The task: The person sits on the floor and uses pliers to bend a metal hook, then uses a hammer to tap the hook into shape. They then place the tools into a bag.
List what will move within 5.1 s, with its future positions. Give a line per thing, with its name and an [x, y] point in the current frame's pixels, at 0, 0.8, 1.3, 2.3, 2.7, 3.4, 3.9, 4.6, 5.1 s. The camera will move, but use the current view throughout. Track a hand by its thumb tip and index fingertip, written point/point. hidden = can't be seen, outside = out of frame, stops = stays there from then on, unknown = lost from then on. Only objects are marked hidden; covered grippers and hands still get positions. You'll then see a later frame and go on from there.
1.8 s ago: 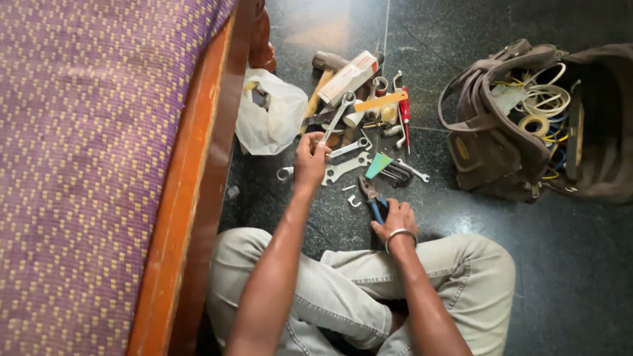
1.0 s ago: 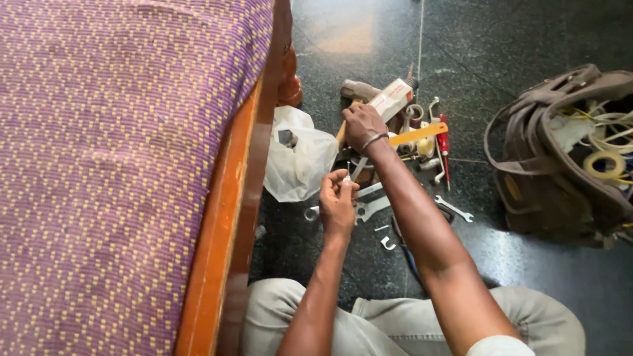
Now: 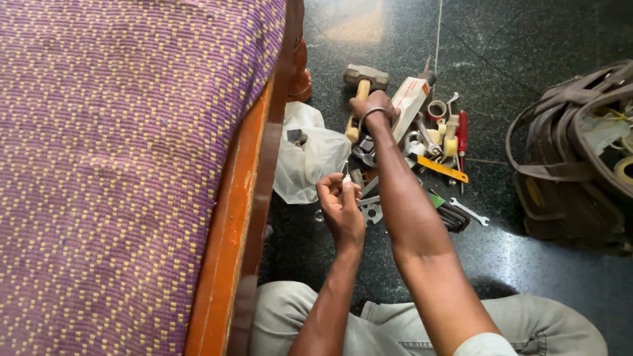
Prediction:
wooden-handled hammer: [361, 97] [426, 42] [483, 167] [441, 278] [444, 270] [442, 266] stops
small white hook with nail: [347, 178] [356, 179] [369, 179] [376, 188] [378, 191] hidden hidden [373, 192] [378, 194]
white and red carton: [407, 106] [372, 118] stops
left hand: [348, 182]/[342, 176] [354, 185]/[350, 182] [374, 182]/[369, 183] [372, 205]/[368, 202] [378, 196]/[376, 192] [377, 204]/[377, 201] [376, 204]/[382, 199] [380, 196]/[372, 191] [378, 195]/[373, 192]
right hand: [354, 103]/[367, 106] [399, 47]/[406, 41] [462, 185]/[470, 177] [424, 272]/[434, 265] [426, 261]/[437, 260] [426, 257]/[435, 259] [427, 254]/[435, 257] [427, 251]/[432, 255] [429, 256]/[427, 261]

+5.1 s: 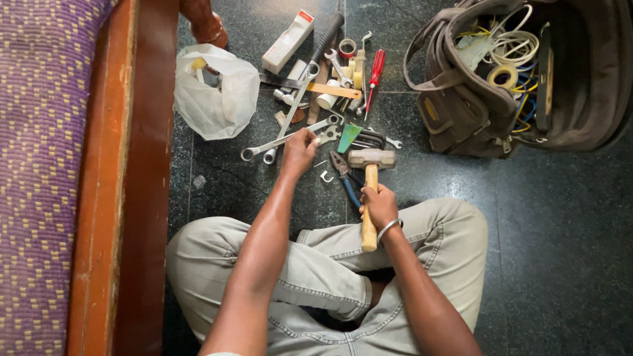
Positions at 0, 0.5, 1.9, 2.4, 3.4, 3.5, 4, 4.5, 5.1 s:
wooden-handled hammer: [372, 187] [357, 178] [337, 159] stops
right hand: [363, 188]/[363, 194] [348, 193]/[357, 168] [331, 174]/[340, 145] [331, 175]/[340, 146] stops

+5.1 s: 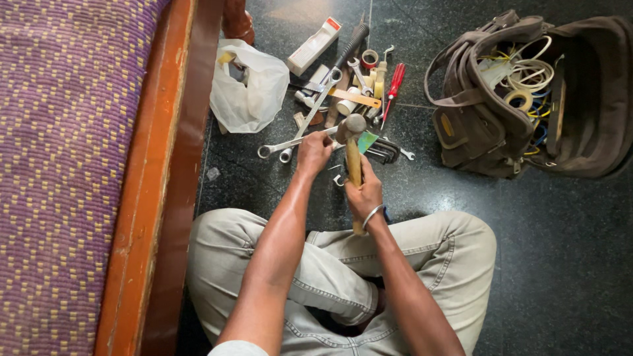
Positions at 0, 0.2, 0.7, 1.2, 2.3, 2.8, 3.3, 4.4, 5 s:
wooden-handled hammer: [354, 163] [354, 163] [360, 170] [366, 174] [357, 163] [356, 159] [355, 160] [371, 169] [359, 173]
small white hook with nail: [333, 143] [333, 143] [330, 133] [330, 132] [331, 142] [331, 139] [329, 141] [336, 128] [333, 124]
left hand: [332, 145]/[329, 143] [333, 146]/[329, 143] [329, 134]/[327, 133] [328, 129]/[330, 128] [331, 146]/[327, 143] [332, 145]/[327, 143] [330, 145]/[326, 142] [333, 126]/[336, 125] [331, 126]/[331, 123]
right hand: [347, 179]/[358, 152] [347, 180]/[358, 152] [352, 184]/[364, 158] [356, 188]/[365, 167] [350, 179]/[363, 152] [347, 174]/[361, 145] [349, 176]/[360, 147] [361, 183]/[371, 164] [351, 184]/[358, 167]

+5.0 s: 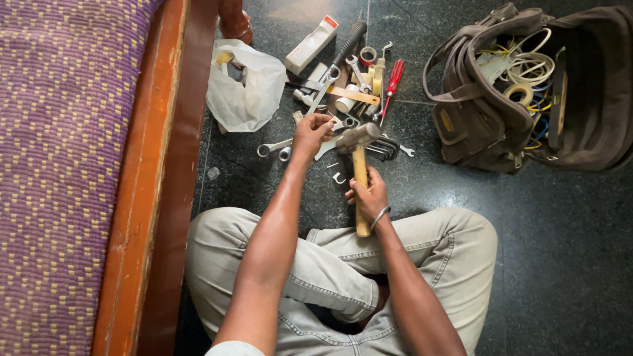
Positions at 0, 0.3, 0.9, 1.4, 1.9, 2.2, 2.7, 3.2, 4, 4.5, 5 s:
wooden-handled hammer: [360, 170] [357, 165] [381, 174] stops
small white hook with nail: [334, 122] [339, 128] [375, 150] [418, 150] [487, 108] [543, 102] [534, 91] [529, 87] [522, 79] [509, 99] hidden
brown fabric tool bag: [534, 89] [534, 89] [534, 89] [534, 89] [534, 89] [567, 98] [570, 90] [552, 98] [580, 92] [588, 90] [568, 99]
left hand: [332, 123]/[331, 120] [338, 128]/[337, 125] [370, 151]/[371, 148] [398, 168]/[396, 159] [395, 174]/[391, 164] [396, 171]/[393, 162] [405, 165]/[403, 158] [465, 86]/[457, 88] [506, 149]/[515, 103] [484, 158]/[485, 136] [447, 188]/[455, 147]
right hand: [352, 181]/[359, 164] [349, 177]/[353, 162] [377, 167]/[393, 147] [414, 155]/[425, 141] [480, 113]/[492, 104] [533, 98]/[540, 97] [524, 87]/[545, 80] [516, 111]/[510, 121] [524, 87]/[519, 82] [503, 102]/[509, 96] [479, 113]/[482, 108]

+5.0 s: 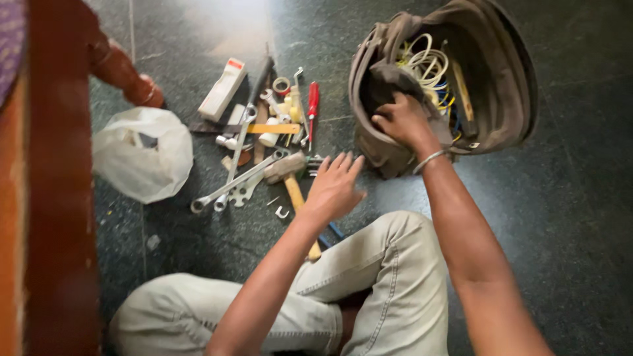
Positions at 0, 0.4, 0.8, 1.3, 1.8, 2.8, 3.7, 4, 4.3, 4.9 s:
brown fabric tool bag: [440, 87] [421, 79] stops
long silver ring spanner: [238, 181] [238, 181] [238, 181] [238, 181] [238, 181] [238, 181] [238, 181] [186, 185] [197, 187] [204, 186]
left hand: [362, 199]/[358, 156] [309, 233]/[300, 213] [307, 218]/[298, 207] [297, 228]/[294, 226] [285, 273]/[286, 260] [253, 216]/[257, 209] [235, 198]/[226, 189] [212, 187]/[196, 169] [208, 185]/[206, 179] [215, 188]/[205, 177]
right hand: [379, 112]/[382, 105] [332, 180]/[340, 171] [315, 214]/[324, 181] [304, 220]/[310, 203] [289, 241]/[290, 224] [281, 232]/[282, 219] [277, 235]/[280, 219] stops

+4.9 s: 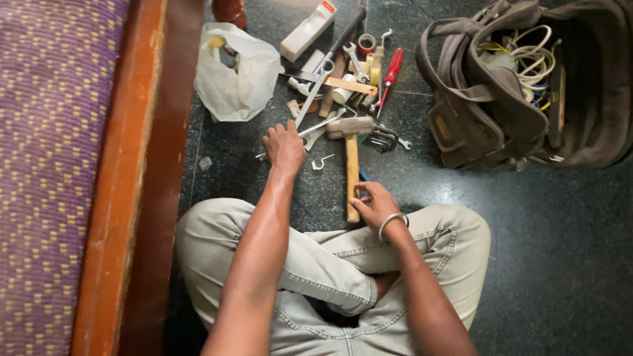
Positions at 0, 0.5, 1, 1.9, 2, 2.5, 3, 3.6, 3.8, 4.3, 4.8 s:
brown fabric tool bag: [527, 85] [527, 85] [524, 88] [524, 105] [524, 105] [520, 106] [515, 106] [522, 105] [520, 101] [515, 100] [521, 91]
long silver ring spanner: [304, 133] [308, 132] [311, 137] [323, 138] stops
left hand: [296, 139]/[291, 126] [307, 146]/[298, 132] [314, 149]/[301, 136] [439, 148]/[456, 135] [432, 151]/[448, 136] [422, 164]/[438, 148] [421, 174]/[434, 157] [488, 202]/[458, 150] [516, 197]/[476, 139] [489, 168]/[472, 103] [407, 123]/[398, 122]
right hand: [352, 200]/[357, 186] [364, 190]/[373, 171] [508, 113]/[536, 99] [521, 121]/[529, 133] [518, 121]/[522, 131] [512, 127]/[517, 135] [504, 133]/[513, 138] [585, 143]/[619, 131] [580, 158]/[589, 147] [544, 184]/[550, 181] [509, 135]/[512, 135]

